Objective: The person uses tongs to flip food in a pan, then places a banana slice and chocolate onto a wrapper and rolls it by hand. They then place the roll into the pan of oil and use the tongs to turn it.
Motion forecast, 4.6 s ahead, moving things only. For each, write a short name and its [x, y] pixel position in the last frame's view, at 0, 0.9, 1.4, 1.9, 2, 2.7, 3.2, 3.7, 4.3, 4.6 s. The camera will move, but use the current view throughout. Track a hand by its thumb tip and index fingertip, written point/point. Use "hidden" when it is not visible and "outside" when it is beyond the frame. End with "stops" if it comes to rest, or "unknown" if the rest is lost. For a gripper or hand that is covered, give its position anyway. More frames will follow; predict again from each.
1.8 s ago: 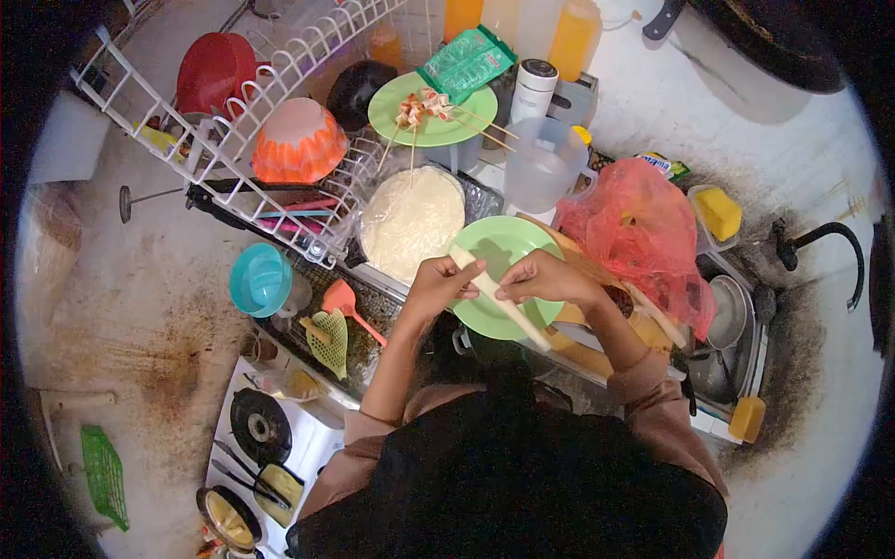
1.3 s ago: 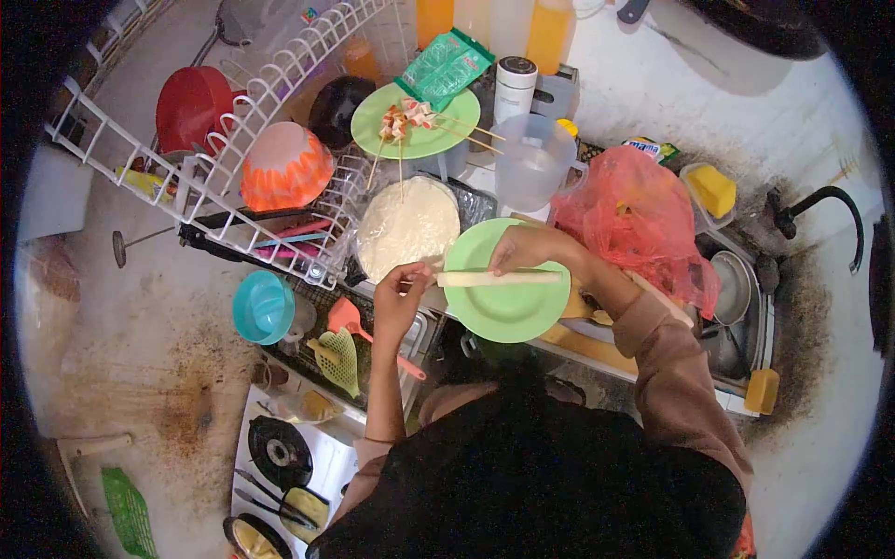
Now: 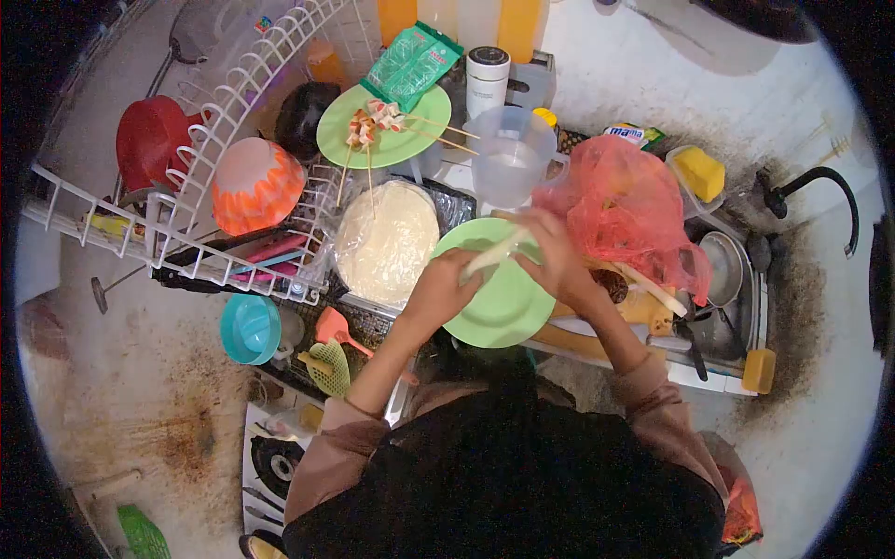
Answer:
rolled spring roll wrapper: [495, 254] [509, 272] [539, 280] [565, 303] [577, 305] [560, 419] [622, 418] [678, 353] hidden hidden
left hand: [484, 274]/[481, 254] [501, 276]/[501, 282] [534, 282]/[535, 286] [558, 306]/[559, 308] [569, 313]/[571, 312] [559, 415]/[566, 406] [614, 412]/[613, 402] [672, 351]/[668, 347] [632, 276]/[619, 269] [640, 282]/[632, 277]
right hand: [520, 253]/[521, 227] [516, 286]/[513, 267] [553, 299]/[549, 284] [573, 315]/[571, 300] [584, 319]/[584, 307] [576, 431]/[574, 420] [622, 420]/[621, 405] [678, 360]/[680, 351] [648, 293]/[646, 287] [641, 292]/[639, 289]

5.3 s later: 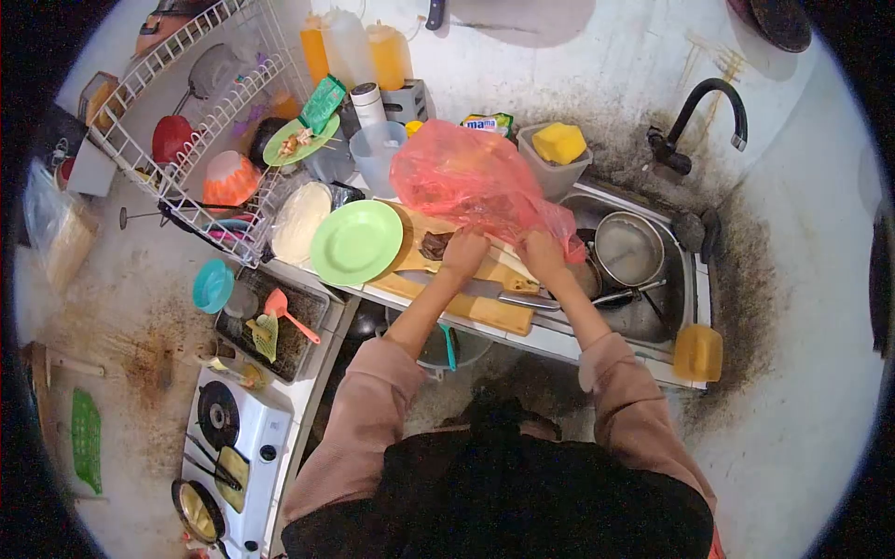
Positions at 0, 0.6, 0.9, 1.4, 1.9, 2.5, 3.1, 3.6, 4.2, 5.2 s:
rolled spring roll wrapper: hidden [513, 242] [506, 272] [486, 335] [480, 361] [464, 372] [476, 357] [464, 356] [370, 369] [306, 515]
left hand: [479, 247]/[479, 246] [477, 267]/[480, 261] [494, 292]/[499, 287] [487, 338]/[484, 345] [476, 367]/[477, 361] [454, 375]/[459, 379] [463, 368]/[471, 359] [457, 361]/[466, 359] [359, 373]/[370, 365] [309, 512]/[296, 514]
right hand: [517, 246]/[520, 242] [526, 254]/[530, 253] [515, 294]/[511, 291] [481, 357]/[479, 340] [490, 366]/[482, 361] [472, 380]/[464, 373] [475, 369]/[477, 363] [466, 370]/[468, 361] [387, 377]/[388, 381] [306, 508]/[310, 507]

